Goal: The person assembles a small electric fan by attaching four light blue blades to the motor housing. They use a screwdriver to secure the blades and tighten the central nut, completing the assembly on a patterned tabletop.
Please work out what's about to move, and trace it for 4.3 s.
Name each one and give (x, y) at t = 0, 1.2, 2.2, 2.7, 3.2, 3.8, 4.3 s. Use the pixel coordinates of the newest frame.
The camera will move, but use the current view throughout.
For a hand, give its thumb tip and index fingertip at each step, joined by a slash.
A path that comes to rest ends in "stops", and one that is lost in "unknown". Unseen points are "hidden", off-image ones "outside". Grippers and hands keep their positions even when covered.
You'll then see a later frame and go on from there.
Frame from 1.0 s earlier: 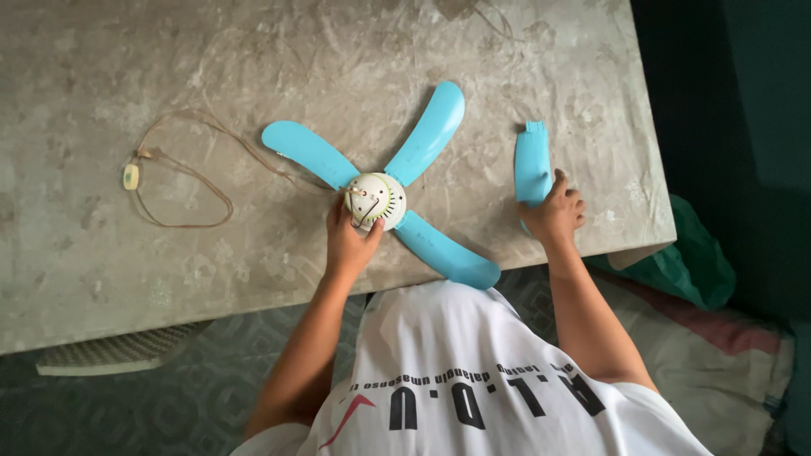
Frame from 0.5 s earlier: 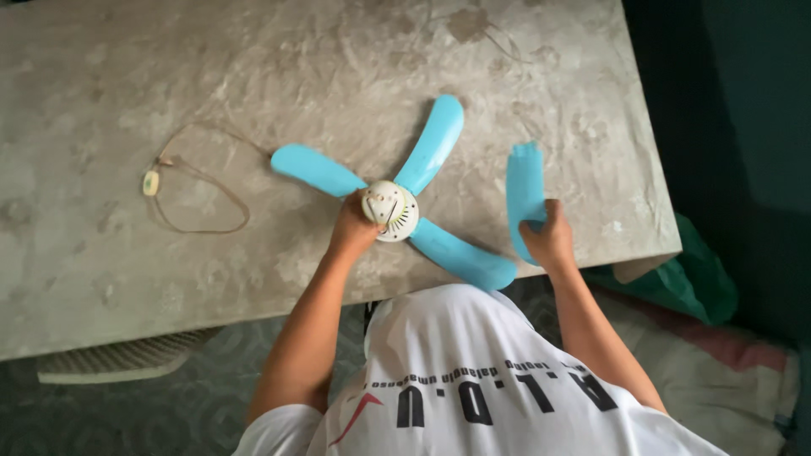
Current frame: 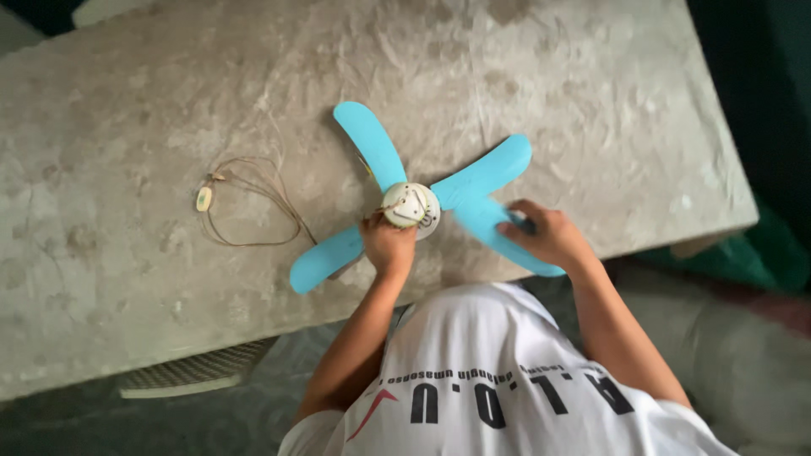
white fan motor with light blue blades and cord: (411, 209) (398, 183) (383, 194) (387, 196) (389, 198) (445, 214) (477, 215)
light blue fan blade: (504, 236) (491, 252) (489, 264) (498, 266) (496, 271) (541, 270) (579, 264)
left hand: (417, 218)/(404, 215) (387, 177)/(379, 158) (393, 202)/(385, 191) (404, 194)/(358, 157) (396, 200)/(359, 175) (461, 220)/(417, 188) (492, 214)/(465, 178)
right hand: (507, 230)/(515, 214) (484, 246)/(492, 217) (459, 254)/(459, 217) (462, 254)/(462, 217) (462, 257)/(464, 220) (497, 239)/(502, 232) (530, 234)/(533, 230)

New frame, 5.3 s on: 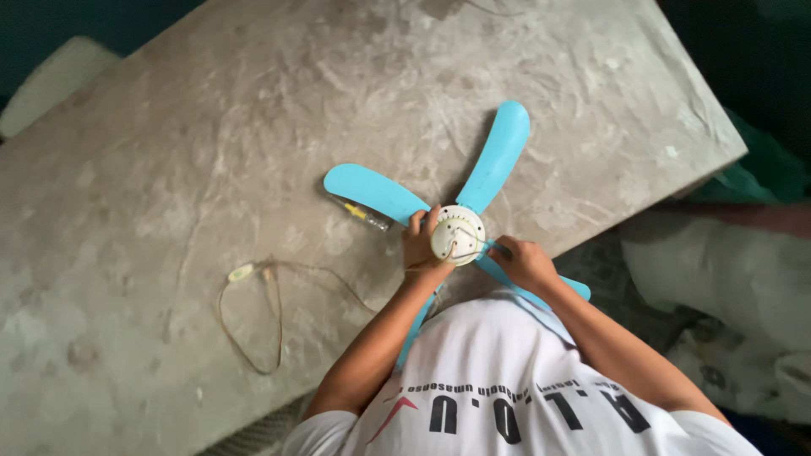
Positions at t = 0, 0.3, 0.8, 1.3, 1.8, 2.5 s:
white fan motor with light blue blades and cord: (457, 234) (458, 233) (451, 220) (454, 222) (485, 191) (481, 190)
light blue fan blade: (530, 281) (530, 281) (521, 275) (524, 283) (543, 250) (540, 251)
left hand: (456, 245)/(434, 206) (465, 242)/(438, 200) (468, 236)/(441, 198) (459, 266)/(427, 226) (382, 321)/(350, 280) (414, 314)/(435, 285)
right hand: (490, 251)/(495, 246) (488, 246)/(494, 243) (482, 248)/(491, 248) (487, 242)/(495, 243) (516, 212)/(524, 210) (520, 231)/(525, 218)

